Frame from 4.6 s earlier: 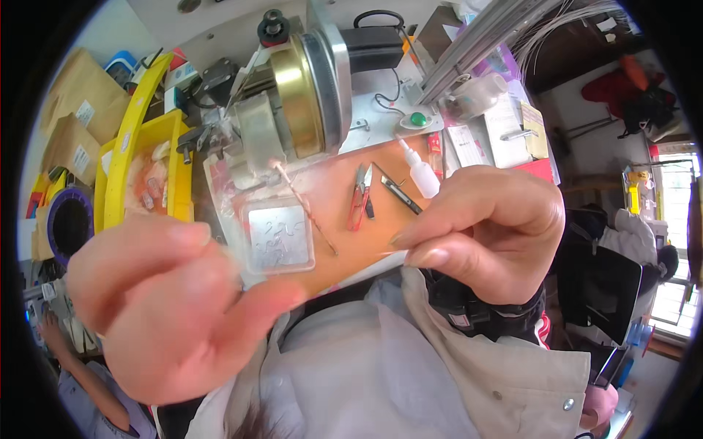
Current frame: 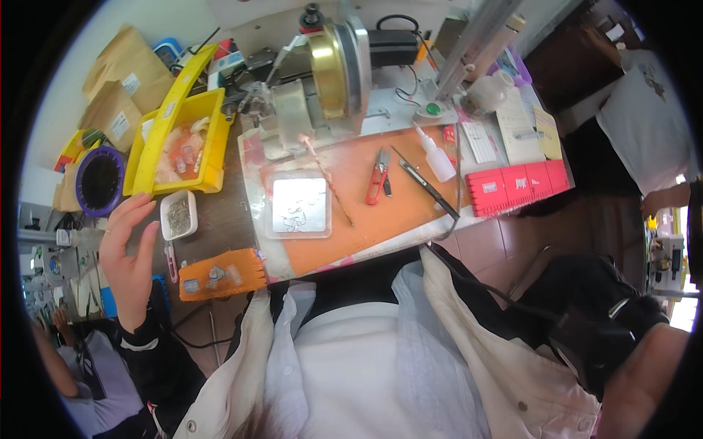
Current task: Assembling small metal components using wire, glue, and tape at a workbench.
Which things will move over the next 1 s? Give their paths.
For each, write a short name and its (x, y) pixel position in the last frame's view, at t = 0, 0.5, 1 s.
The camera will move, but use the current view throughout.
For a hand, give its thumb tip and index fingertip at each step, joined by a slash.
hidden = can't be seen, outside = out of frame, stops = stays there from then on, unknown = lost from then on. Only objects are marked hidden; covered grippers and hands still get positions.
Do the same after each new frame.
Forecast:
left hand: (146, 226)/(145, 206) (173, 231)/(166, 211) unknown

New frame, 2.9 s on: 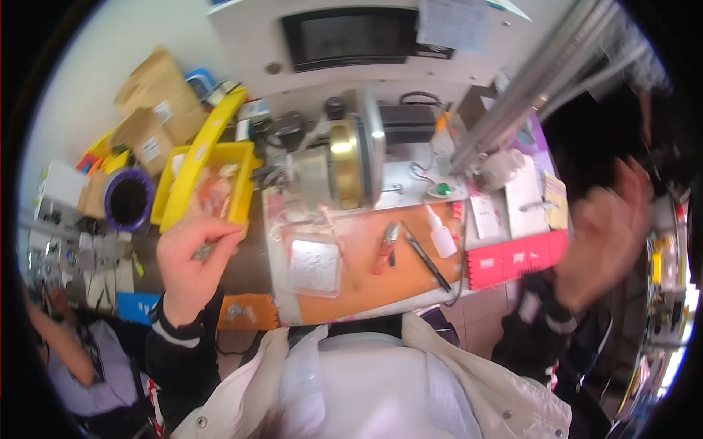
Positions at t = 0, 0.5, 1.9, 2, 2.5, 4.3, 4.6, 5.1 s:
thin translucent wire strand: hidden hidden hidden hidden (415, 197) (340, 165) (333, 162) (311, 172)
left hand: (229, 242)/(229, 233) (285, 253)/(286, 244) (406, 197)/(417, 186) (394, 240)/(408, 233) (357, 214)/(363, 199) (317, 171)/(314, 160) (309, 170)/(307, 162) (251, 185)/(245, 182)
right hand: (603, 202)/(631, 178) (528, 133)/(526, 126) (590, 190)/(626, 189) (474, 241)/(488, 207) (457, 209)/(458, 199) (375, 161)/(368, 160) (376, 161)/(369, 161) (427, 162)/(424, 155)

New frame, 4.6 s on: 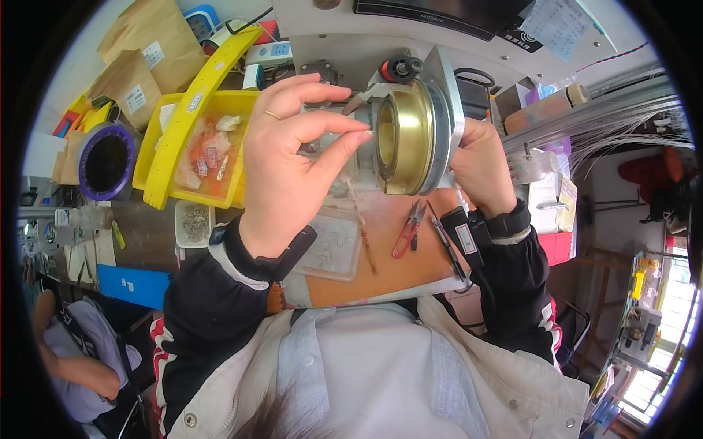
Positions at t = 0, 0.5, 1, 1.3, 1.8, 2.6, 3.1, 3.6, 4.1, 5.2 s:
thin translucent wire strand: (380, 132) (350, 138) (338, 137) hidden hidden hidden hidden hidden hidden (338, 129)
left hand: (354, 138)/(357, 129) (270, 145)/(264, 141) (256, 140)/(251, 138) (254, 145)/(255, 140) (274, 167)/(289, 127) stops
right hand: (424, 138)/(416, 136) (476, 151)/(474, 142) (489, 150)/(488, 142) (475, 161)/(475, 150) (524, 169)/(525, 162) (532, 176)/(536, 171) (537, 166)/(539, 162) (527, 162)/(530, 160) (499, 165)/(501, 162) (317, 141)/(328, 123)

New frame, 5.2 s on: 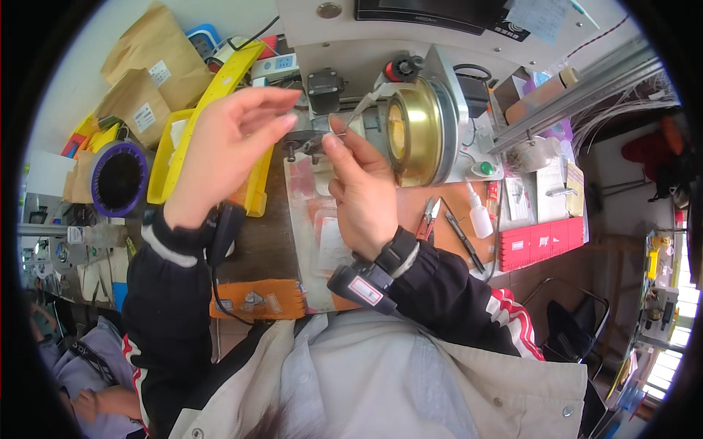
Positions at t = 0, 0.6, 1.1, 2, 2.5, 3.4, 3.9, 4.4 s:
thin translucent wire strand: (349, 132) (353, 126) (337, 156) (352, 125) hidden hidden hidden hidden
left hand: (292, 123)/(298, 98) (337, 128)/(347, 120) (323, 208)/(350, 191) (342, 129)/(351, 117) (335, 260)/(357, 251) (355, 154)/(372, 143) (340, 177)/(356, 166) (340, 171)/(353, 170)
right hand: (331, 144)/(338, 128) (354, 123)/(348, 122) (350, 160)/(341, 166) (354, 126)/(347, 125) (353, 179)/(334, 182) (379, 199)/(361, 197) (443, 230)/(435, 215) (401, 244)/(384, 228)

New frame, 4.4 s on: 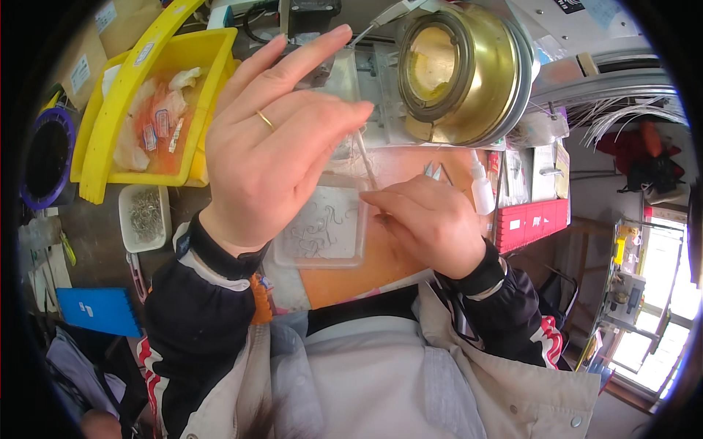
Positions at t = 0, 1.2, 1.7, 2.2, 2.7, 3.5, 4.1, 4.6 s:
thin stick with cotton swab tip: (368, 167) (435, 153) (393, 172) (353, 194) stops
left hand: (334, 114)/(357, 112) (327, 121)/(348, 118) (327, 117)/(354, 110) (323, 123)/(350, 109) (324, 126)/(351, 103) (332, 129)/(352, 111) (321, 128)/(341, 122) (281, 87)/(305, 96)
right hand: (393, 220)/(375, 200) (445, 221)/(434, 197) (418, 216)/(401, 185) (399, 225)/(364, 174) (383, 172)/(376, 77) (377, 73)/(353, 64) (368, 63)/(359, 73) (369, 58)/(361, 65)

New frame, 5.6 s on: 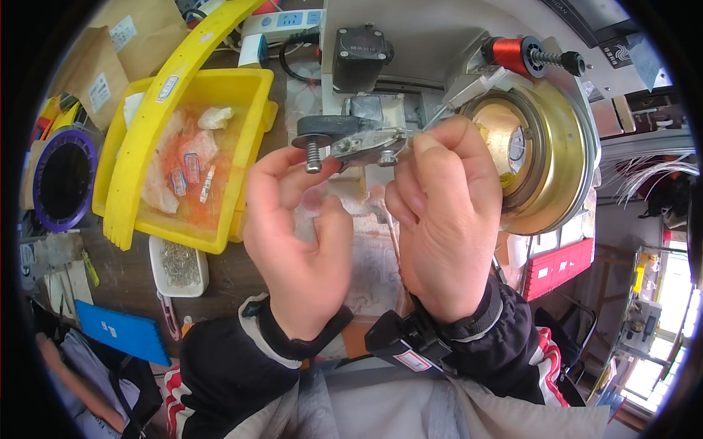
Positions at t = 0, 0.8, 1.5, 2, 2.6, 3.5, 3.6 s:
thin stick with cotton swab tip: (393, 241) (393, 241) (393, 241) (393, 241) (393, 241) (414, 236) (414, 239)
left hand: (324, 201)/(298, 151) (366, 221)/(403, 206) (391, 230)/(421, 220) (421, 222)/(441, 211) (379, 200)/(399, 206) (375, 197)/(393, 206) (375, 198)/(393, 206)
right hand: (420, 140)/(423, 150) (432, 242)/(419, 252) (450, 310)/(457, 303) (442, 313)/(445, 312) (449, 304)/(446, 288) (436, 267)/(430, 252) (436, 267)/(429, 253)

